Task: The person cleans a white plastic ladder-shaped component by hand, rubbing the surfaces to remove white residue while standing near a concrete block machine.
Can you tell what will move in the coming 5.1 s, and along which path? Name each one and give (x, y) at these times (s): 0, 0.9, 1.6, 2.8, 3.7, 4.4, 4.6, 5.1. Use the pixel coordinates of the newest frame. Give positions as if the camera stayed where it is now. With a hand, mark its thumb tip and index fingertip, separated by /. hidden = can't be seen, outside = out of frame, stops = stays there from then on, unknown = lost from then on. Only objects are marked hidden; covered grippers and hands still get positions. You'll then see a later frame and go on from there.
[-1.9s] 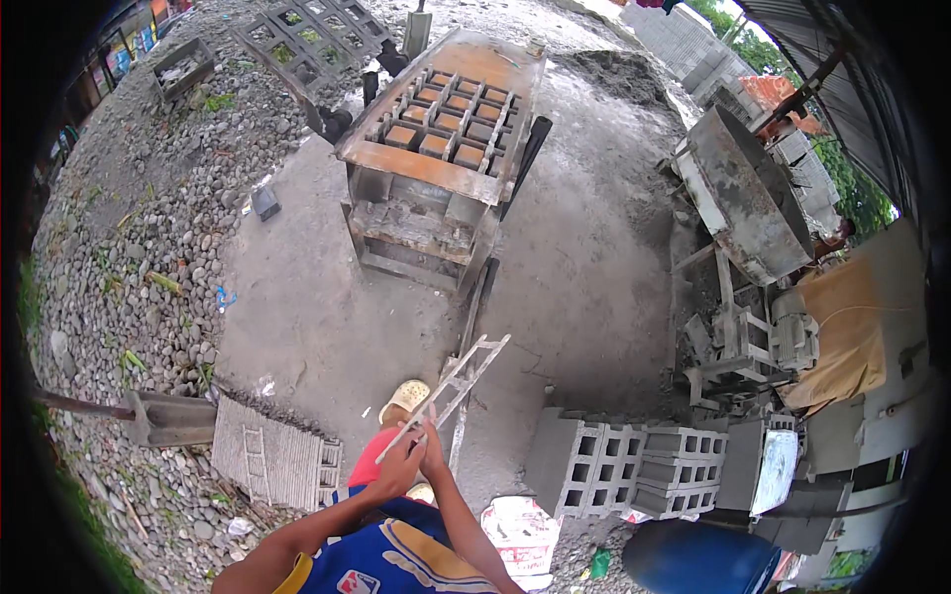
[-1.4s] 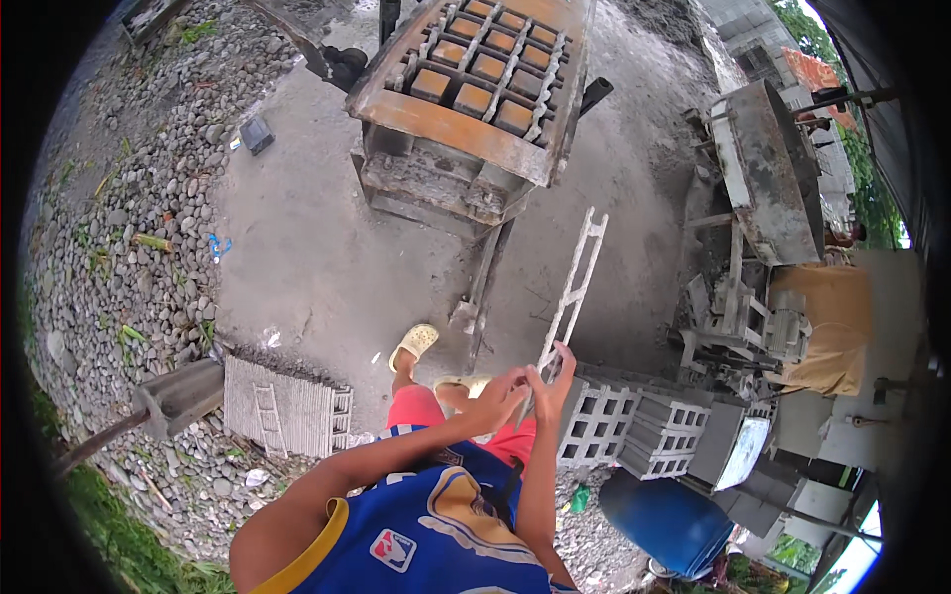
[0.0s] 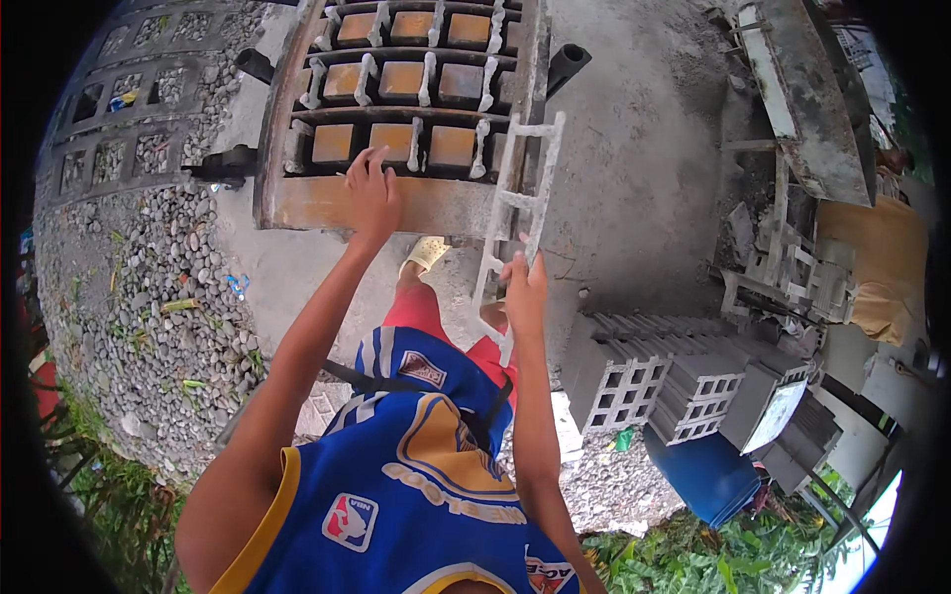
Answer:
white plastic ladder-shaped component: (520, 208) (486, 211) (609, 200) (500, 214) (423, 222) (508, 210) (554, 203) (491, 185)
left hand: (389, 168)/(382, 147) (393, 184)/(392, 168) (395, 185)/(393, 169) (395, 175)/(394, 160) (393, 180)/(390, 165) stops
right hand: (531, 251)/(535, 234) (490, 267)/(501, 253) (543, 277)/(541, 265) (503, 252)/(503, 261) (442, 275)/(451, 292) (519, 253)/(516, 281) (558, 256)/(540, 272) (496, 244)/(485, 268)

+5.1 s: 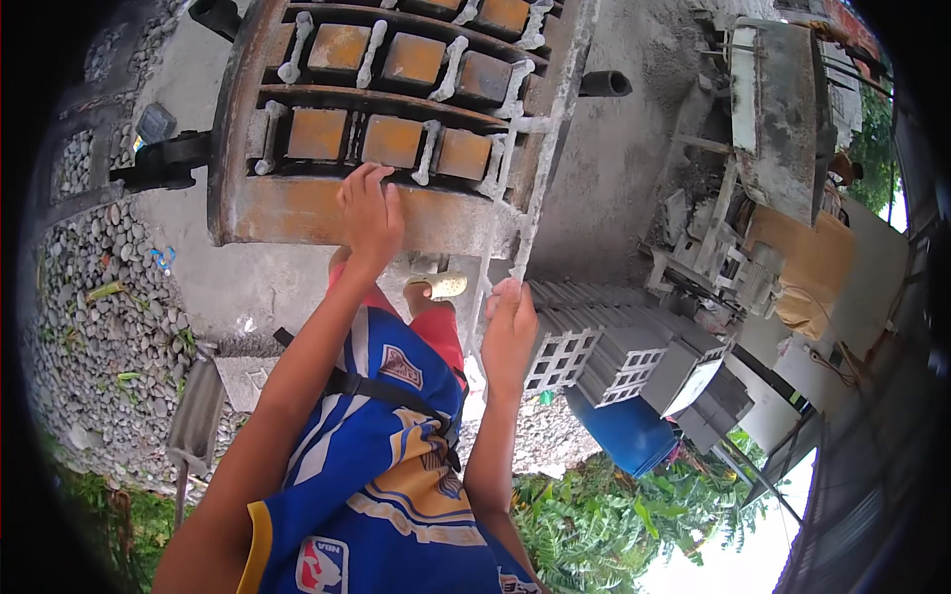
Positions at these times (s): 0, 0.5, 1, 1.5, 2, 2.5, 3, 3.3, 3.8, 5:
white plastic ladder-shaped component: (516, 211) (524, 210) (509, 209) (544, 188) (564, 131) (552, 137) (565, 160) (545, 165) (546, 169) (642, 43)
right hand: (519, 279)/(499, 296) (516, 278)/(497, 295) (500, 273)/(487, 278) (530, 267)/(508, 273) (564, 184)/(535, 191) (562, 195)/(549, 204) (577, 196)/(601, 170) (568, 200)/(589, 173) (577, 197)/(592, 171) (657, 95)/(683, 67)

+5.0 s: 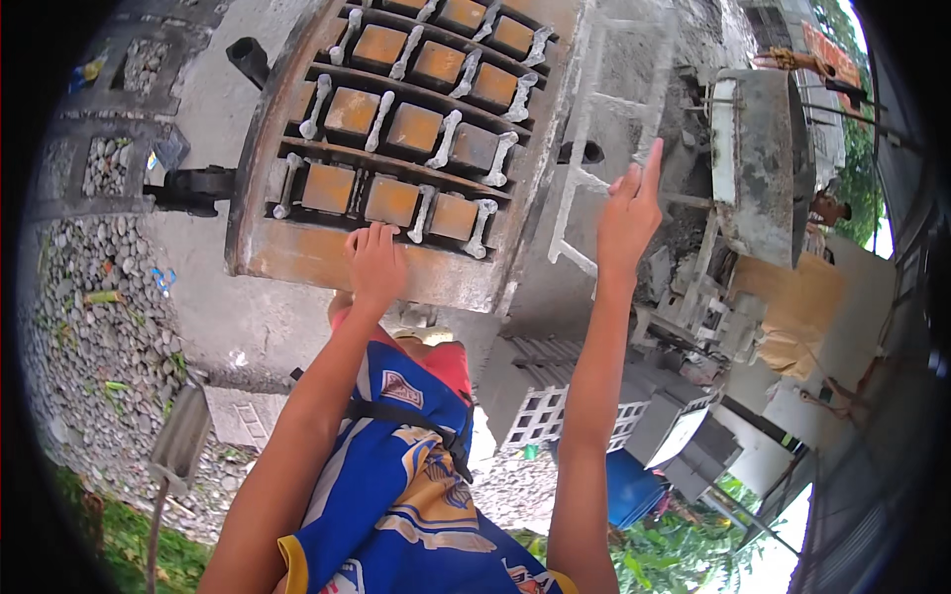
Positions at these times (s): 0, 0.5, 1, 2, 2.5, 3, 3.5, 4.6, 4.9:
white plastic ladder-shaped component: (612, 122) (632, 102) (619, 114) (640, 161) (609, 167) (579, 146) (532, 132) (559, 120) (523, 134)
left hand: (396, 241)/(394, 225) (405, 246)/(401, 234) (413, 247)/(408, 235) (412, 244)/(408, 238) (404, 240)/(403, 233) (398, 240)/(396, 230) (395, 237)/(393, 229) (366, 220)/(370, 205) (372, 223)/(374, 206)
right hand: (623, 169)/(647, 140) (638, 144)/(658, 112) (636, 156)/(661, 132) (646, 179)/(666, 165) (610, 177)/(635, 167) (583, 153)/(606, 145) (517, 161)/(553, 140) (524, 160)/(544, 150) (509, 163)/(519, 158)

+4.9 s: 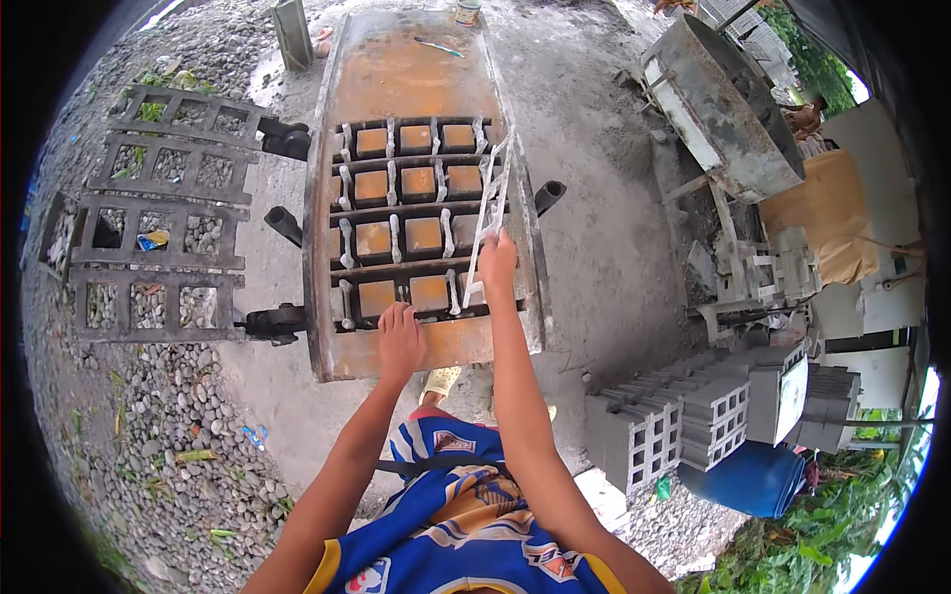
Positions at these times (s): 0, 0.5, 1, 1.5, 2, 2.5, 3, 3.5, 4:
white plastic ladder-shaped component: (492, 200) (488, 200) (518, 152) (533, 153) (494, 168) (517, 174) (549, 171) (543, 180) (537, 161)
right hand: (492, 226)/(501, 220) (482, 234)/(492, 228) (510, 222)/(519, 205) (567, 229)/(573, 217) (566, 223)/(557, 203) (578, 222)/(574, 204) (612, 225)/(609, 207) (605, 229)/(598, 208) (600, 221)/(595, 201)

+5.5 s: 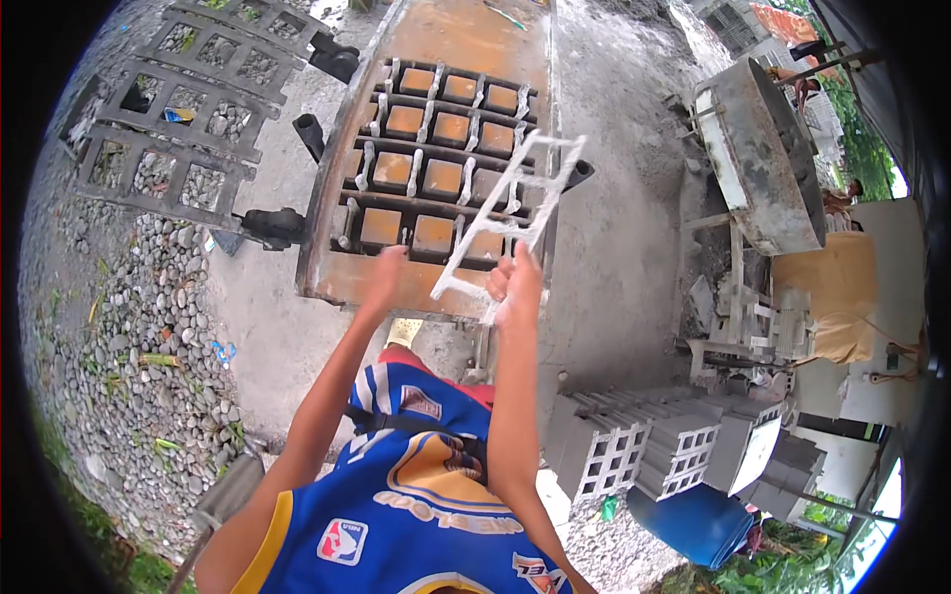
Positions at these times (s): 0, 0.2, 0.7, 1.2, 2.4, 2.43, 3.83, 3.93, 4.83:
white plastic ladder-shaped component: (513, 208) (566, 207) (538, 168) (495, 138) (473, 192) (469, 190) (467, 186) (453, 198) (470, 181)
left hand: (404, 243)/(416, 245) (476, 210)/(493, 240) (456, 203)/(450, 234) (437, 215)/(456, 231) (411, 253)/(423, 271) (412, 253)/(422, 272) (426, 250)/(440, 264) (406, 244)/(416, 266) (431, 245)/(442, 270)
right hand: (524, 238)/(519, 249) (548, 232)/(537, 243) (516, 199)/(503, 218) (464, 182)/(452, 183) (446, 225)/(454, 227) (442, 227)/(457, 228) (318, 235)/(334, 237) (442, 205)/(476, 185) (456, 195)/(465, 194)

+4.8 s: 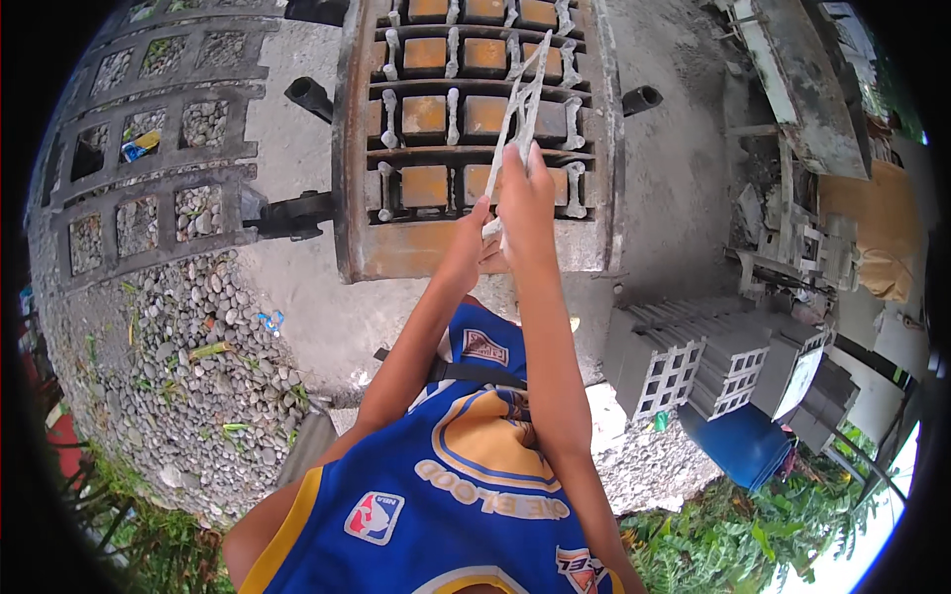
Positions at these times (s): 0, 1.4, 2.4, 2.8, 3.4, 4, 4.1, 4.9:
white plastic ladder-shaped component: (520, 119) (545, 84) (565, 70) (581, 101) (601, 98) (567, 116) (557, 135) (609, 114)
left hand: (484, 194)/(500, 219) (490, 156)/(518, 165) (514, 157)/(538, 186) (539, 181)/(551, 197) (447, 181)/(437, 156) (449, 177)/(436, 153) (450, 183)/(438, 158) (444, 184)/(431, 160)
right hand: (512, 145)/(518, 136) (528, 150)/(532, 117) (566, 135)/(545, 125) (590, 146)/(579, 139) (597, 185)/(596, 174) (571, 181)/(567, 178) (557, 186)/(555, 184) (620, 166)/(606, 169)

